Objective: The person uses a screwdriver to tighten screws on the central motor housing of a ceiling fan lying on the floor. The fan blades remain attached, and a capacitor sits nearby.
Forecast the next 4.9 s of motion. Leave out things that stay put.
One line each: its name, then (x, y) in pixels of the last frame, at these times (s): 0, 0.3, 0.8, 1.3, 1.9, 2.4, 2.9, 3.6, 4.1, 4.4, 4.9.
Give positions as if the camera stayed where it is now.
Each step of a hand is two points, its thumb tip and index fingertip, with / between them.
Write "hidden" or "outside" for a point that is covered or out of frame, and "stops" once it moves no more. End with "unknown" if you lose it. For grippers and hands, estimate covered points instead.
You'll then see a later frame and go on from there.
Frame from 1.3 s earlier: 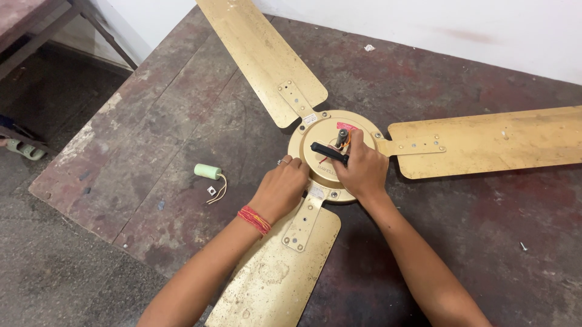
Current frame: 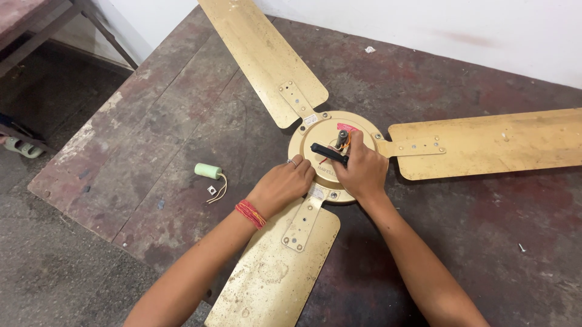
black-handled screwdriver: (333, 153) (335, 156) (376, 134) (322, 144) (320, 152) (320, 152) (311, 154) (315, 152) (309, 156) stops
left hand: (303, 179)/(303, 173) (301, 182)/(308, 174) (305, 190)/(305, 167) (307, 191)/(306, 167) (304, 191)/(305, 165) (305, 192)/(306, 168) (304, 192)/(307, 168) (309, 177)/(306, 171) (308, 181)/(304, 173) (307, 180)/(306, 173) (301, 178)/(305, 166)
right hand: (331, 156)/(350, 136) (333, 158)/(352, 139) (378, 144)/(361, 127) (321, 147)/(314, 140) (320, 157)/(313, 150) (317, 157)/(310, 151) (306, 167)/(309, 132) (309, 154)/(308, 129) (302, 159)/(308, 144) (298, 162)/(314, 141) (311, 159)/(302, 146)

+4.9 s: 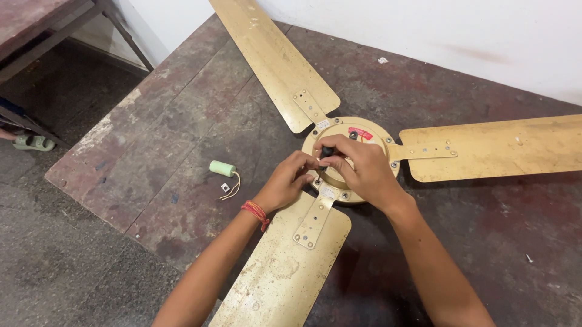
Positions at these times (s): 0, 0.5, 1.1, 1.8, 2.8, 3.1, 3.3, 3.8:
black-handled screwdriver: (326, 156) (328, 155) (330, 160) (338, 157) (328, 160) (338, 153) (334, 155) (329, 157)
right hand: (327, 158)/(318, 144) (316, 160)/(330, 147) (332, 158)/(321, 144) (333, 146)/(341, 140) (318, 156)/(335, 163) (338, 146)/(344, 134) (339, 150)/(333, 129) (328, 153)/(332, 142)

